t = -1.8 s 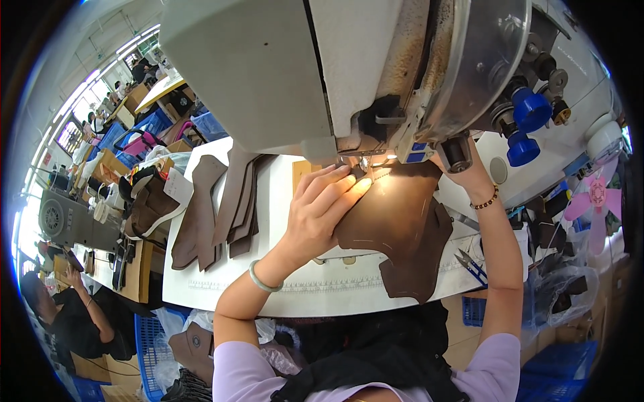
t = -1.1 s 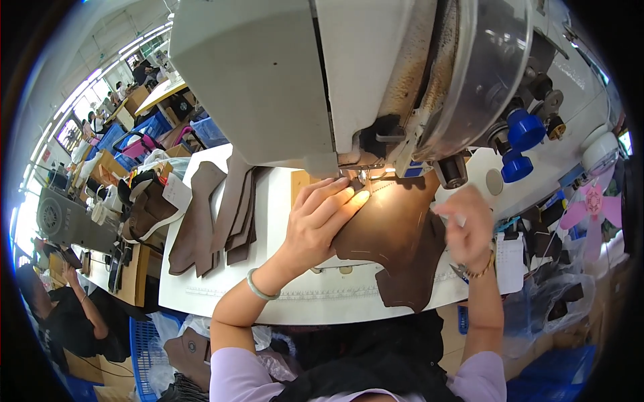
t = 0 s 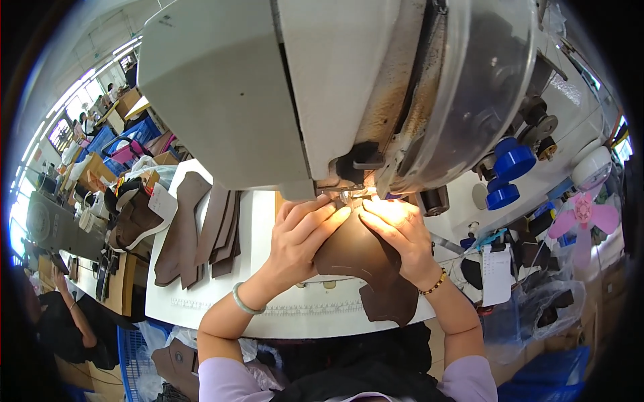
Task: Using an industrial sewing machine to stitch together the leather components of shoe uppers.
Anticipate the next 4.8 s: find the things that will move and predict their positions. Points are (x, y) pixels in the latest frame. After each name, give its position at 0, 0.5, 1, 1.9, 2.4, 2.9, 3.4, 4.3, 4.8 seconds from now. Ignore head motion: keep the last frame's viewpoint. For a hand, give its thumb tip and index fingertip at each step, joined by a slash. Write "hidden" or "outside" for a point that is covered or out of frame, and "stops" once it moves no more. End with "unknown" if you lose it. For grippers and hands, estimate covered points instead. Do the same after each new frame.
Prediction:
left hand: (344, 247)/(344, 211) (347, 249)/(344, 211) (325, 241)/(337, 209) (316, 237)/(338, 214) (323, 243)/(346, 211) (337, 243)/(341, 212) (332, 237)/(343, 210) (341, 239)/(343, 210) (341, 239)/(343, 210)
right hand: (379, 237)/(365, 214) (378, 236)/(365, 213) (375, 239)/(364, 212) (379, 233)/(361, 213) (380, 232)/(361, 213) (379, 229)/(358, 212) (376, 233)/(361, 212) (377, 229)/(363, 209) (414, 193)/(415, 181)

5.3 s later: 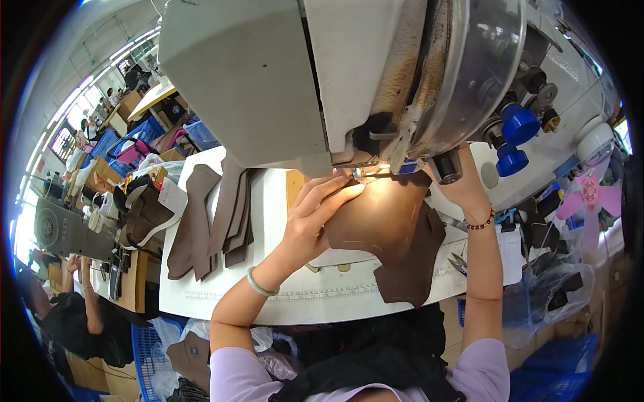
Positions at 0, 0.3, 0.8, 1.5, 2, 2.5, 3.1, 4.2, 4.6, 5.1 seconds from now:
right hand: (418, 160)/(420, 157) (415, 159)/(423, 161) (417, 220)/(399, 202) (396, 212)/(387, 191) (407, 211)/(397, 192) (413, 157)/(421, 184) (404, 212)/(384, 189) (389, 211)/(380, 191) stops

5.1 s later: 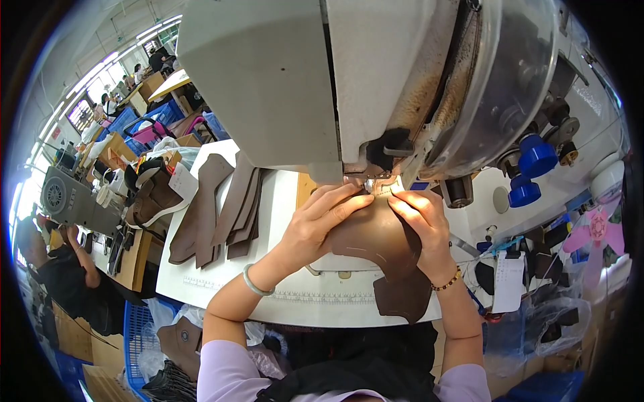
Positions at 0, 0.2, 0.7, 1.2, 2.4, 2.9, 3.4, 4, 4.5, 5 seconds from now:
left hand: (349, 225)/(370, 197) (347, 224)/(369, 196) (343, 216)/(361, 189) (339, 216)/(355, 196) (333, 211)/(354, 196) (334, 212)/(353, 194) (336, 210)/(352, 192) (333, 215)/(347, 192) (340, 211)/(351, 196) (334, 212)/(351, 198)

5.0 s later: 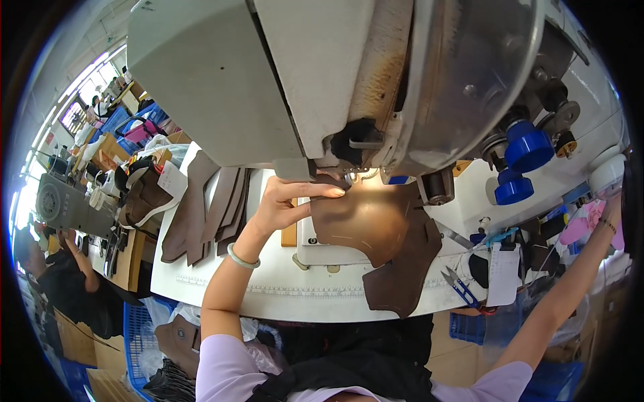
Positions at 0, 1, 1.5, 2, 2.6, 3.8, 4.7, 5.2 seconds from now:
brown leather shoe upper: (360, 217) (362, 218) (362, 216) (361, 211) (370, 209) (367, 204) (365, 215) (363, 216)
left hand: (319, 206)/(335, 192) (325, 210)/(336, 194) (325, 206)/(336, 192) (316, 202)/(316, 165) (318, 217)/(337, 196) (322, 220)/(344, 195) (300, 200)/(330, 187) (328, 214)/(345, 196)

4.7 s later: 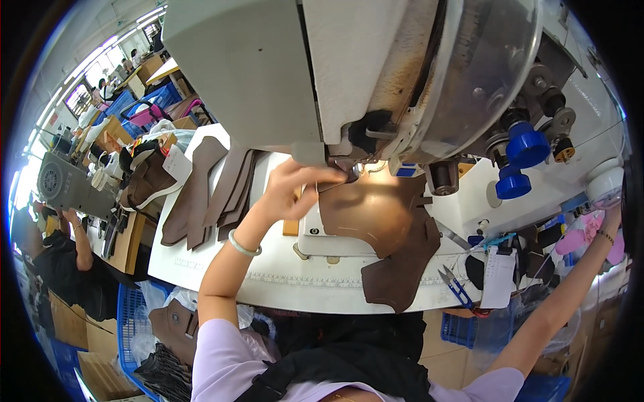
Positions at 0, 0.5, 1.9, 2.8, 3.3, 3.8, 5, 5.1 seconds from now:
brown leather shoe upper: (368, 208) (367, 208) (367, 211) (368, 210) (366, 207) (375, 196) stops
left hand: (306, 190)/(337, 178) (332, 205)/(350, 187) (333, 204)/(344, 181) (336, 205)/(345, 184) (318, 200)/(330, 165) (326, 212)/(352, 185) (325, 213)/(348, 187) (325, 213)/(347, 188)

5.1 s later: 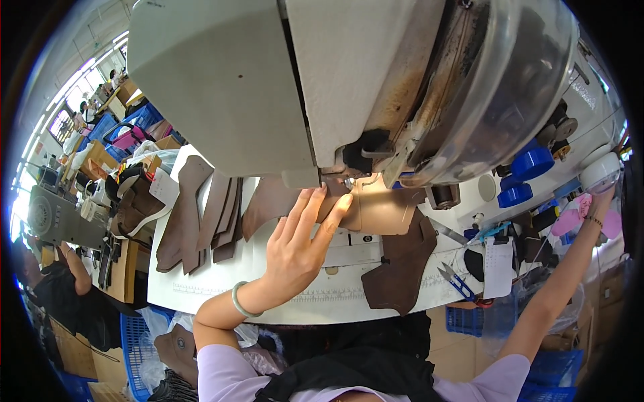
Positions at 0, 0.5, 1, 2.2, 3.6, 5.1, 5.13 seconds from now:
left hand: (319, 226)/(339, 199) (321, 223)/(340, 200) (328, 222)/(342, 199) (334, 220)/(349, 201) (337, 217)/(350, 208) stops
right hand: (616, 164)/(607, 155) (613, 168)/(604, 158) (608, 191)/(601, 186) (404, 231)/(398, 219) (397, 174)/(410, 157) (407, 172)/(413, 167) (407, 171)/(413, 167)

